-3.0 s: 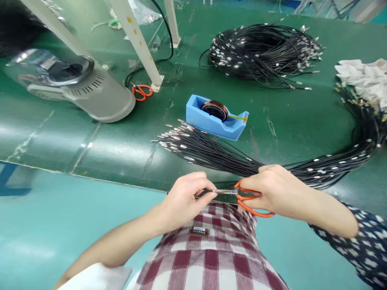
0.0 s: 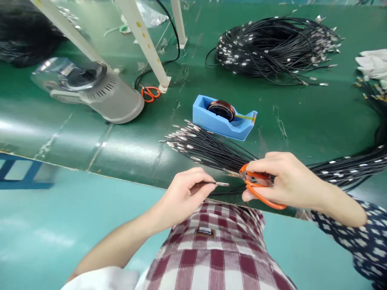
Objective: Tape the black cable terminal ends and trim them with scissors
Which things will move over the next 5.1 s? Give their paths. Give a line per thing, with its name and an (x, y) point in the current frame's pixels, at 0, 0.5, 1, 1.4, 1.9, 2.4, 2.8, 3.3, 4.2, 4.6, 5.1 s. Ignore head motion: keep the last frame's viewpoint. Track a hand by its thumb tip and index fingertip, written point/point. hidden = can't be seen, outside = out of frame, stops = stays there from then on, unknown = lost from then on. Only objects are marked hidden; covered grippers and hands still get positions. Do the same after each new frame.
orange-handled scissors: (252, 182) (255, 192) (253, 196) (262, 177) (251, 174) (236, 158) (252, 165) (260, 168) (268, 189) (265, 192) (264, 197)
black cable with metal terminal: (212, 184) (220, 187) (220, 190) (166, 206) stops
black cable with metal terminal: hidden hidden hidden hidden (195, 159) (213, 181) (233, 182) (231, 185) (235, 186) (235, 186) (235, 191)
left hand: (214, 184)/(217, 189) (219, 186)/(222, 193) (218, 189)/(223, 194) (186, 222)/(171, 238) (186, 157)/(191, 158) (212, 209)/(211, 210) (224, 199)/(234, 192) (227, 187)/(231, 187) (231, 185)/(231, 189) (233, 185)/(231, 191) (232, 188)/(231, 194)
right hand: (240, 196)/(257, 186) (251, 195)/(263, 195) (250, 200)/(272, 199) (247, 185)/(258, 185) (237, 182)/(250, 183) (217, 171)/(221, 166) (233, 176)/(239, 171) (240, 177)/(246, 175) (260, 195)/(272, 192) (262, 189)/(275, 194) (264, 194)/(282, 200)

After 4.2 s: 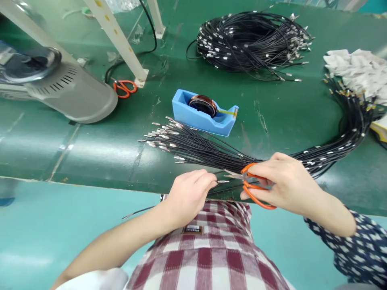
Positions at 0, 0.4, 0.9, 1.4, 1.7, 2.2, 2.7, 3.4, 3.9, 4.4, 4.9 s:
orange-handled scissors: (249, 182) (247, 185) (247, 190) (248, 197) (250, 189) (246, 195) (247, 195) (249, 197) (245, 204) stops
black cable with metal terminal: (218, 182) (218, 182) (218, 187) (218, 195) (218, 192) (217, 191) (218, 192) (219, 194) (217, 201) stops
left hand: (214, 181)/(215, 185) (216, 181)/(215, 187) (215, 184)/(214, 190) (214, 191)/(215, 194) (214, 190)/(216, 193) (213, 190)/(214, 192) (214, 192)/(215, 194) (215, 194)/(217, 194) (214, 199)/(215, 200) (211, 204)/(216, 204) (210, 200)/(215, 199)
right hand: (242, 189)/(254, 184) (244, 182)/(256, 185) (247, 187)/(263, 191) (243, 212)/(253, 209) (243, 202)/(251, 199) (243, 195)/(262, 194) (247, 193)/(265, 198) (245, 194)/(266, 198) (243, 221)/(256, 213) (238, 224)/(246, 220) (237, 217)/(258, 204)

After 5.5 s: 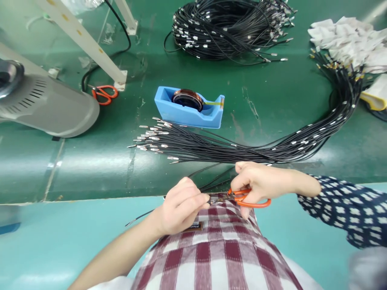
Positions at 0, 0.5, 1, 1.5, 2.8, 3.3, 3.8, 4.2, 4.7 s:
orange-handled scissors: (239, 197) (236, 197) (235, 198) (234, 197) (241, 184) (239, 187) stops
black cable with metal terminal: (210, 200) (207, 200) (209, 202) (210, 204) (209, 186) (211, 188) stops
left hand: (207, 204)/(212, 201) (204, 204)/(210, 201) (205, 206)/(210, 201) (203, 207)/(209, 202) (210, 184)/(213, 184) (207, 187)/(212, 186) stops
right hand: (238, 216)/(256, 194) (231, 216)/(244, 204) (231, 211)/(247, 192) (229, 203)/(249, 189) (237, 180)/(256, 182) (238, 186)/(258, 186) (239, 179)/(255, 183) (236, 187)/(255, 186) (233, 186)/(256, 185)

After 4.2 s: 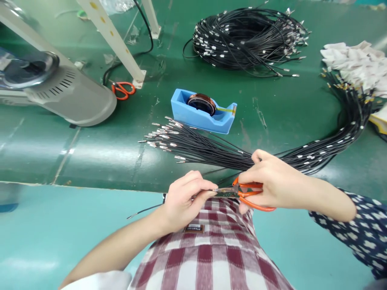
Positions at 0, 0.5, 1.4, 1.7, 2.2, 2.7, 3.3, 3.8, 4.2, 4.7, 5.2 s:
orange-handled scissors: (244, 193) (242, 194) (241, 186) (241, 184) (235, 176) (217, 169) (239, 175) (274, 193) (273, 202) stops
black cable with metal terminal: (215, 191) (215, 193) (204, 210) (176, 193) hidden hidden (158, 198) stops
black cable with metal terminal: hidden hidden hidden hidden (179, 162) (191, 170) (218, 175) (236, 192) (242, 195) (241, 199) (241, 198)
left hand: (212, 189)/(218, 190) (212, 190)/(218, 190) (204, 207)/(210, 210) (183, 189)/(182, 197) (172, 161)/(176, 163) (185, 167)/(185, 170) (215, 176)/(220, 177) (236, 192)/(238, 194) (235, 195)/(239, 197) (231, 197)/(240, 201) (231, 197)/(239, 201)

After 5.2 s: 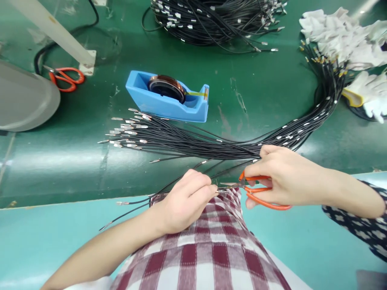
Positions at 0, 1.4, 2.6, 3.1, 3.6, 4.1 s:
orange-handled scissors: (253, 190) (245, 194) (245, 195) (243, 197) (245, 199) (252, 180)
black cable with metal terminal: (219, 190) (216, 199) (215, 198) (215, 199) (217, 202) (214, 185)
left hand: (209, 190)/(217, 194) (206, 198)/(215, 201) (208, 199)/(214, 203) (208, 199)/(212, 206) (209, 202)/(213, 208) (209, 185)/(213, 187)
right hand: (251, 186)/(268, 186) (241, 201)/(257, 199) (245, 199)/(262, 192) (245, 194)/(261, 193) (242, 221)/(255, 208) (240, 191)/(252, 191)

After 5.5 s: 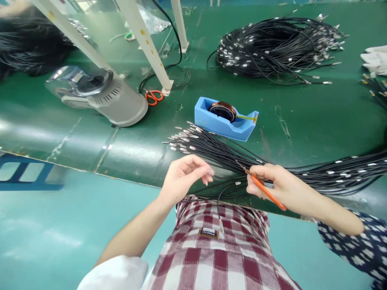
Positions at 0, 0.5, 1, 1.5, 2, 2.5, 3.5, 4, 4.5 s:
orange-handled scissors: (262, 187) (270, 187) (290, 183) (302, 221) (296, 220) (295, 218) (295, 224) stops
black cable with metal terminal: (213, 175) (232, 168) (252, 181) (265, 203) (264, 207) (263, 207) (263, 210) stops
left hand: (211, 167)/(208, 170) (235, 169)/(232, 167) (254, 185)/(252, 188) (261, 203)/(261, 206) (260, 206)/(261, 210) (259, 207)/(261, 211) (256, 207)/(263, 214) (255, 209)/(260, 217) (258, 210)/(259, 215)
right hand: (244, 191)/(258, 192) (252, 189)/(267, 192) (273, 190)/(289, 195) (297, 215)/(317, 223) (297, 213)/(314, 224) (289, 220)/(320, 225) (295, 216)/(314, 228) (287, 237)/(313, 236) (291, 222)/(314, 228)

